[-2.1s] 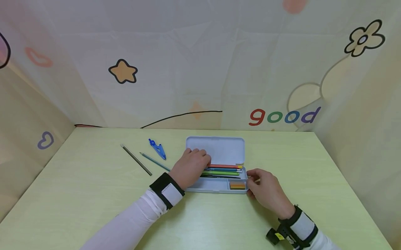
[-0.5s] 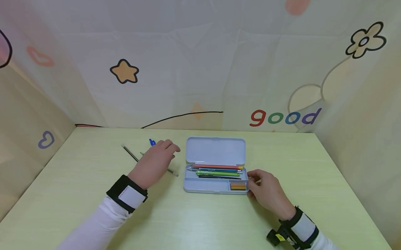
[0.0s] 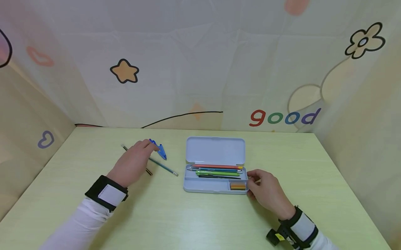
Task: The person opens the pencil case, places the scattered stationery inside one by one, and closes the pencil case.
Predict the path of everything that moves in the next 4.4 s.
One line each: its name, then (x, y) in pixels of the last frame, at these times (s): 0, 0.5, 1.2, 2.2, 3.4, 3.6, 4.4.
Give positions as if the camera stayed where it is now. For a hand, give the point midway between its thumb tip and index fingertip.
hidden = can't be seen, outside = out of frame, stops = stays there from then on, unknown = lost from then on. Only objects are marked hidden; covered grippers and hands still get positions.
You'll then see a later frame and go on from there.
black pencil: (149, 172) (149, 172) (139, 162) (139, 166) (151, 164) (154, 164) (170, 164)
left hand: (156, 151) (144, 155) (144, 159) (144, 163) (154, 163) (156, 163) (168, 163)

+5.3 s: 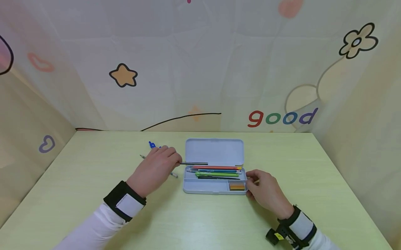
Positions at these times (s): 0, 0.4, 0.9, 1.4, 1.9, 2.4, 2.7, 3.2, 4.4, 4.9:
black pencil: (182, 163) (189, 163) (200, 163) (210, 163) (217, 165) (221, 166) (223, 167) (223, 171) (221, 176) (221, 176)
left hand: (182, 163) (189, 163) (198, 162) (207, 162) (215, 164) (220, 166) (222, 167) (222, 169) (221, 171) (220, 172)

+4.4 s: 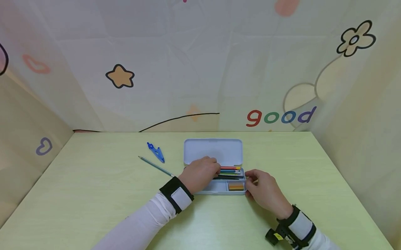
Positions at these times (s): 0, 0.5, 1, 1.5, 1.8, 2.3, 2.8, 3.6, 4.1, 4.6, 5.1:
left hand: (220, 171) (218, 172) (218, 174) (221, 175) (219, 173) (215, 170) (207, 166) (181, 159) (169, 158) (163, 161) (161, 164)

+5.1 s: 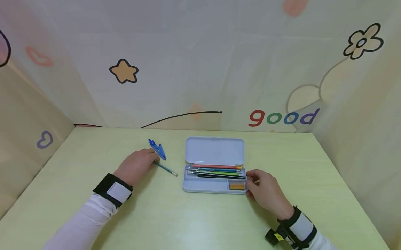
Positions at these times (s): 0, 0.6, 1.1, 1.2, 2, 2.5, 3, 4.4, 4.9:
teal pencil with eraser: (159, 164) (155, 166) (151, 167) (150, 167) (149, 166) (152, 165) (157, 163) (173, 163) (181, 163)
left hand: (162, 162) (160, 164) (157, 164) (156, 164) (156, 163) (159, 163) (165, 162) (180, 160) (185, 160)

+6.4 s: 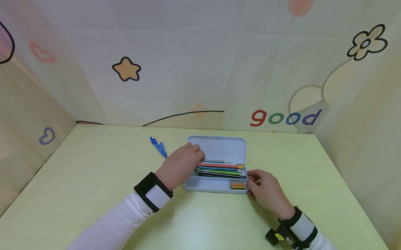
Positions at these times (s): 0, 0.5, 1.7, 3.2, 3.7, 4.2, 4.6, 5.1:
teal pencil with eraser: (205, 160) (209, 162) (217, 164) (221, 168) (222, 169) (220, 169) stops
left hand: (202, 160) (206, 160) (214, 161) (219, 166) (219, 167) (219, 167) (218, 166) (212, 163)

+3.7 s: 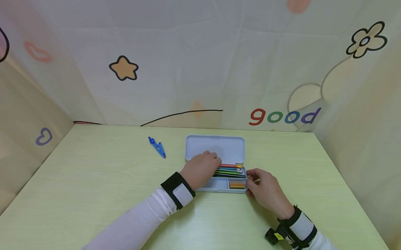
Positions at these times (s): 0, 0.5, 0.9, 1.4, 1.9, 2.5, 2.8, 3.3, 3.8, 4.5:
left hand: (218, 167) (218, 167) (217, 165) (211, 162) (201, 156) (185, 147) (178, 144) (169, 143) (167, 145) (165, 148)

